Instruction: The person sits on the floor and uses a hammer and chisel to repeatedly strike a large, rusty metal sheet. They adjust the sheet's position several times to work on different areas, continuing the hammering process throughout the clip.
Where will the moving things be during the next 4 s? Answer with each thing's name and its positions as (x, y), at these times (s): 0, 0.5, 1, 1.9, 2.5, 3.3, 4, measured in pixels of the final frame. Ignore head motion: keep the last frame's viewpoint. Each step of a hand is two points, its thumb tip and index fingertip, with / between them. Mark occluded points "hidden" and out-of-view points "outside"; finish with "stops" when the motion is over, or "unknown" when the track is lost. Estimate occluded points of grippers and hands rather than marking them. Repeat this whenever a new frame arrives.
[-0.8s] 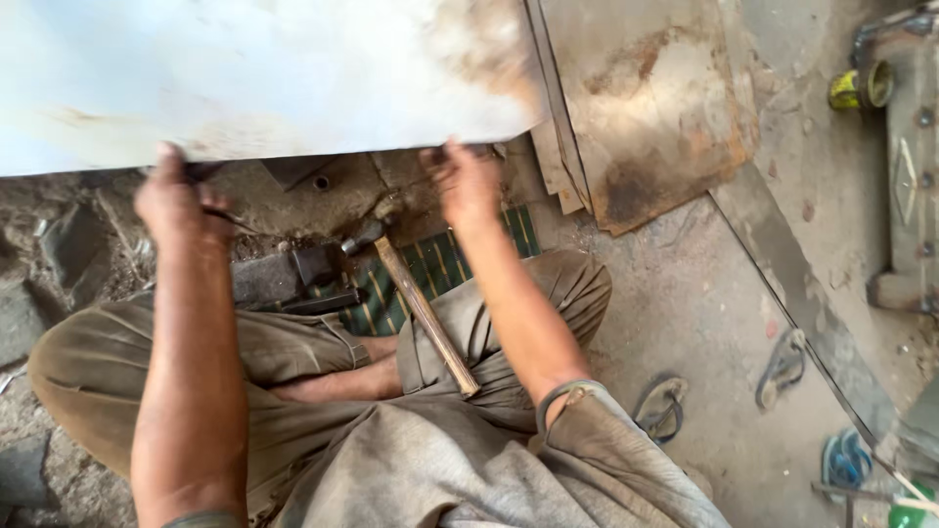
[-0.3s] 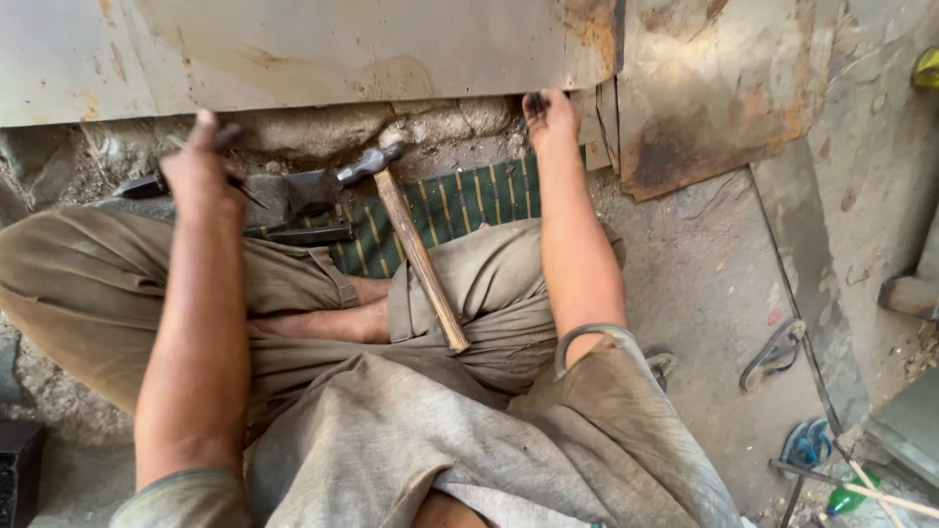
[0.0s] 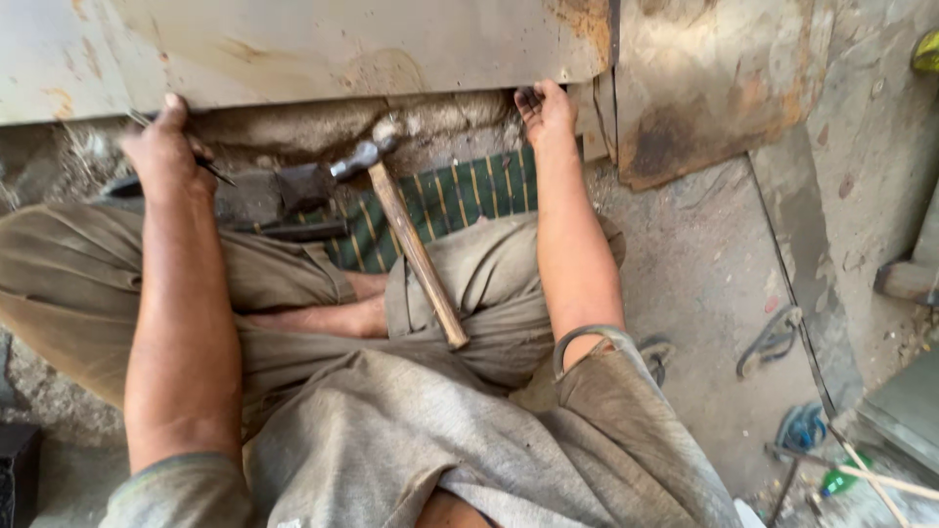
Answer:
large rusty metal sheet: (305, 51) (302, 53) (302, 53) (302, 53) (276, 42) (322, 27) (253, 68)
wooden-handled ball-peen hammer: (408, 235) (408, 235) (426, 236) (457, 203) (425, 179) (458, 192) (442, 206)
thin metal chisel: (200, 161) (197, 145) (257, 50) (349, 94) (184, 128) (77, 97) (269, 169)
left hand: (173, 92)/(168, 99) (172, 103)/(172, 102) (249, 32)/(217, 17) (356, 100)/(353, 67) (189, 75)/(169, 84) (19, 23)/(44, 28) (252, 108)/(251, 111)
right hand: (543, 81)/(541, 85) (516, 94)/(518, 98) (426, 260)/(428, 251) (467, 236)/(464, 238) (446, 209)/(439, 210) (468, 205)/(456, 229) (453, 190)/(431, 217)

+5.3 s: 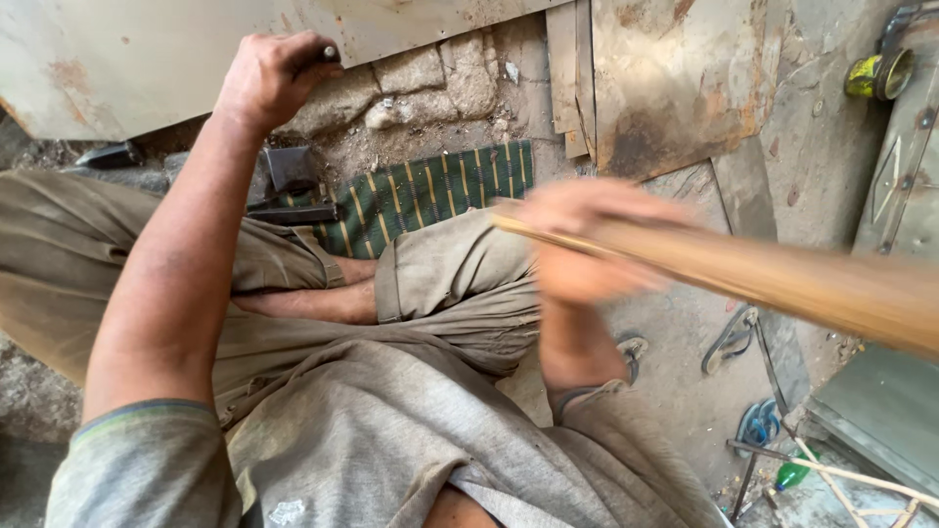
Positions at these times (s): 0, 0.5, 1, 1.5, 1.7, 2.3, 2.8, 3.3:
large rusty metal sheet: (220, 44) (220, 44) (300, 28) (305, 16) (323, 16) (304, 28) (300, 39) (301, 53)
wooden-handled ball-peen hammer: (778, 279) (452, 152) (778, 180) (396, 102) (389, 110) (455, 181) stops
thin metal chisel: (317, 57) (236, 125) (233, 145) (100, 135) (119, 136) (182, 138) (192, 134) (209, 141)
left hand: (338, 69)/(323, 64) (235, 96)/(238, 96) (215, 86)/(205, 90) (69, 95)/(43, 106) (87, 77)/(46, 92) (184, 85)/(177, 94) (199, 96)/(186, 99) (206, 94)/(174, 95)
right hand: (537, 229)/(524, 192) (455, 204)/(450, 206) (588, 209)/(553, 151) (412, 154)/(414, 162) (398, 141)/(409, 156) (349, 124)/(341, 120) (321, 95)/(317, 98) (329, 94)/(327, 96)

